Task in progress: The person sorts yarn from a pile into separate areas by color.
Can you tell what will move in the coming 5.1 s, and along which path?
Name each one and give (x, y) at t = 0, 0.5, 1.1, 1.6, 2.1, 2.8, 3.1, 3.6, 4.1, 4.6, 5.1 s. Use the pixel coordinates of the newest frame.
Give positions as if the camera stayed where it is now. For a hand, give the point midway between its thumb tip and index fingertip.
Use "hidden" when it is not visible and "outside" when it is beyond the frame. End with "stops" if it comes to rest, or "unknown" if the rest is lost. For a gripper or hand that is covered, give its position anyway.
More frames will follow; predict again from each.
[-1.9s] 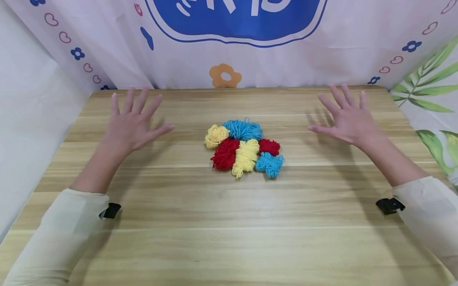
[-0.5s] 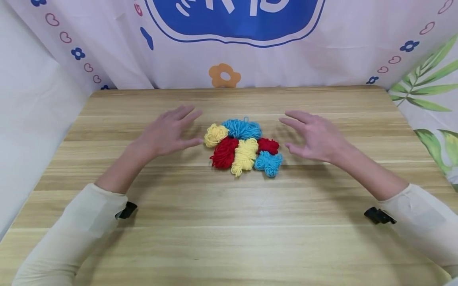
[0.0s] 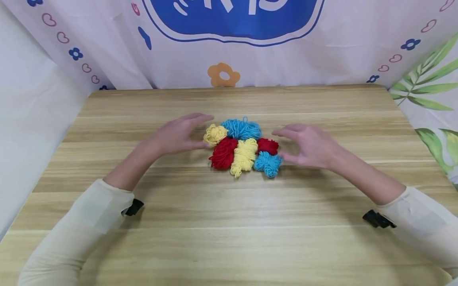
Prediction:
small yellow yarn bundle: (215, 134) (215, 134) (216, 135) (215, 136) (212, 136) (208, 136) (204, 135) (199, 133) (193, 131) (185, 128) (177, 126)
left hand: (207, 133) (212, 136) (212, 136) (210, 134) (208, 133) (202, 133) (199, 132) (193, 129) (187, 128) (179, 124) (171, 123)
right hand: (269, 144) (264, 154) (264, 155) (259, 152) (255, 150) (248, 149) (247, 150) (248, 150) (247, 151) (246, 152) (244, 153)

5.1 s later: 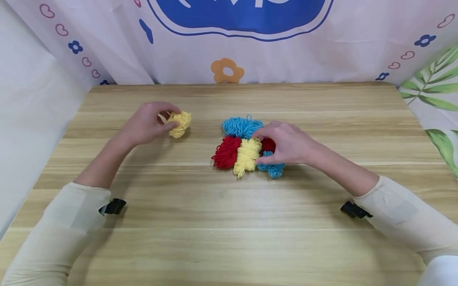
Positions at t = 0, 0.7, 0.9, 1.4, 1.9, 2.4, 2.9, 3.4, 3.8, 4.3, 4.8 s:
small yellow yarn bundle: (180, 124) (168, 120) (165, 119) (157, 119) (152, 119) (149, 117) (147, 117) stops
large yellow yarn bundle: (247, 156) (247, 156) (247, 156) (247, 156) (247, 156) (245, 158) (246, 158) (247, 156) (248, 152) (242, 146) (231, 141)
left hand: (173, 120) (162, 116) (159, 115) (152, 114) (147, 113) (143, 112) (139, 110) (133, 111) (128, 114) stops
right hand: (248, 152) (244, 154) (244, 155) (246, 155) (250, 151) (253, 150) (252, 148) (255, 146) (256, 143) (251, 137) (239, 132)

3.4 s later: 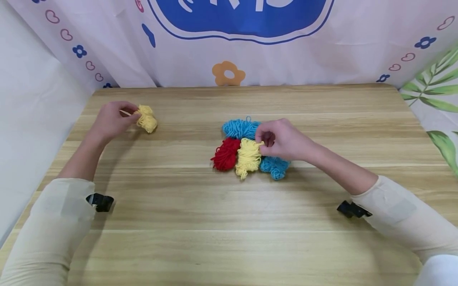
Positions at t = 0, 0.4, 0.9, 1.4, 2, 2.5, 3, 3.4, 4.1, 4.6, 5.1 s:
large yellow yarn bundle: (248, 157) (249, 153) (243, 148) (232, 143) (224, 133) (215, 129) (207, 127) (203, 124) (200, 120) (192, 120) (189, 118)
right hand: (255, 148) (257, 144) (252, 139) (240, 133) (233, 126) (224, 123) (216, 120) (212, 117) (207, 115) (200, 114) (196, 112)

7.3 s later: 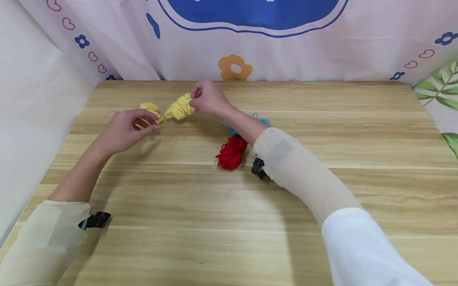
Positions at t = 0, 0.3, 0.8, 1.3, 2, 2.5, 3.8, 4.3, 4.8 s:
large yellow yarn bundle: (180, 107) (180, 107) (179, 106) (177, 105) (173, 108) (168, 111) (173, 110) stops
left hand: (153, 125) (153, 125) (155, 127) (156, 128) (157, 128) (156, 129) (168, 132) (178, 129) (190, 125)
right hand: (186, 102) (185, 102) (185, 101) (184, 101) (179, 108) (172, 114) (184, 109) (197, 109) (214, 109)

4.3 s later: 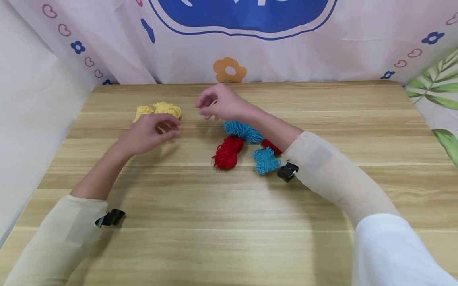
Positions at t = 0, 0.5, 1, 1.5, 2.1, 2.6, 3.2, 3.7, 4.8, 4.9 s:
large blue yarn bundle: (243, 132) (243, 132) (243, 132) (243, 132) (243, 132) (243, 132) (243, 132) (246, 130) (256, 111) (258, 110)
left hand: (174, 131) (186, 127) (189, 128) (198, 127) (208, 125) (212, 127) (214, 127) (217, 129) (229, 130) (232, 132)
right hand: (192, 110) (209, 110) (226, 113) (239, 114) (250, 118) (254, 126) (251, 132) (253, 131) (263, 112) (264, 110)

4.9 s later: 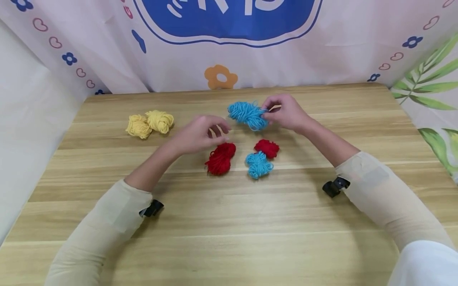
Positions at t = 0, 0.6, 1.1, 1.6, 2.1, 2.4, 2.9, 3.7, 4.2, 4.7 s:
large blue yarn bundle: (248, 115) (255, 108) (258, 106) (260, 103) stops
left hand: (223, 137) (230, 140) (237, 146) (244, 154) (250, 161) (251, 162) (254, 165) (252, 166) stops
right hand: (255, 115) (262, 110) (264, 106) (267, 104) (267, 103) (267, 103) (267, 101) (265, 98) (264, 102) (263, 103)

